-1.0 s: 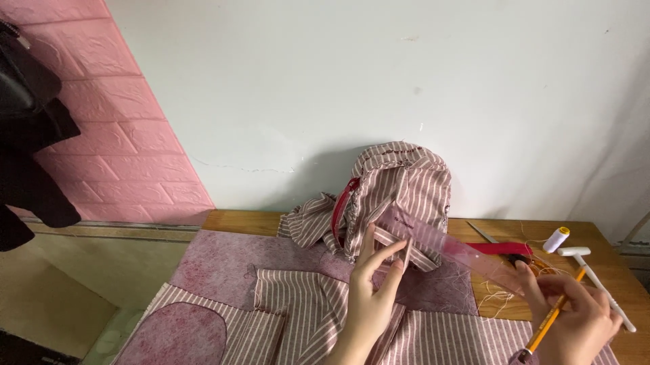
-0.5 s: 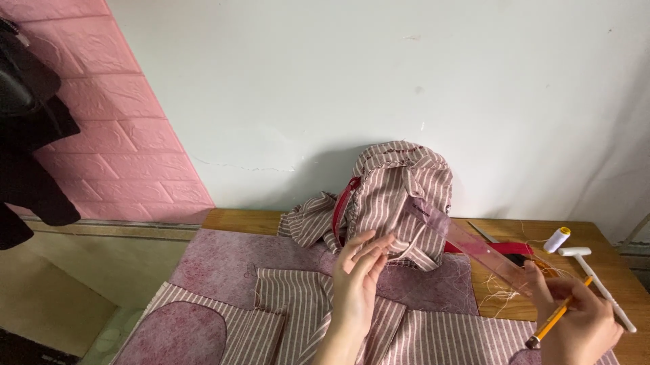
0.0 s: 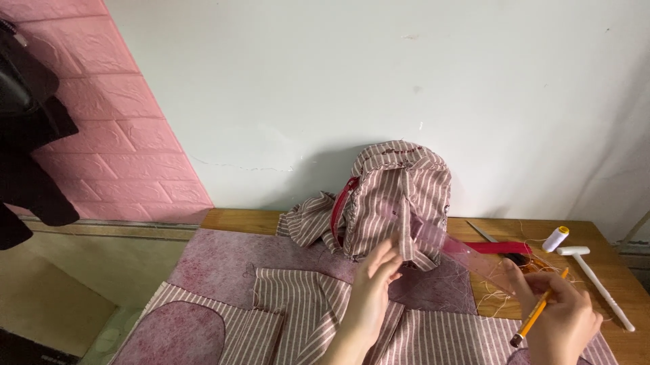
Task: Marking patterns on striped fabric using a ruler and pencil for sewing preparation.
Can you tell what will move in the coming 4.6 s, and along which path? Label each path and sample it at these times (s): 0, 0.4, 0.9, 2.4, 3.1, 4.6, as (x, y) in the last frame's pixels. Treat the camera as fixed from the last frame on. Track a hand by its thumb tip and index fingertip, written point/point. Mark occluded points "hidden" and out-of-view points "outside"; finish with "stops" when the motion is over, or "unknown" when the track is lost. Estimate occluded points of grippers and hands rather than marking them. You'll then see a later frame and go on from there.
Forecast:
translucent purple ruler: (452, 248) (447, 248) (475, 251) (446, 219) (352, 232) (400, 218)
orange pencil: (539, 307) (536, 307) (556, 316) (528, 307) (441, 294) (457, 282)
striped backpack strap: (405, 225) (411, 230) (399, 226) (366, 225) (374, 232) (384, 238)
left hand: (396, 258)/(389, 237) (419, 275)/(410, 260) (399, 261)/(392, 247) (351, 241)/(359, 240) (362, 244)/(367, 237) (378, 255)/(374, 231)
right hand: (508, 263)/(523, 281) (504, 262)/(516, 280) (550, 289)/(547, 300) (489, 266)/(503, 269) (406, 265)/(419, 254) (426, 257)/(447, 246)

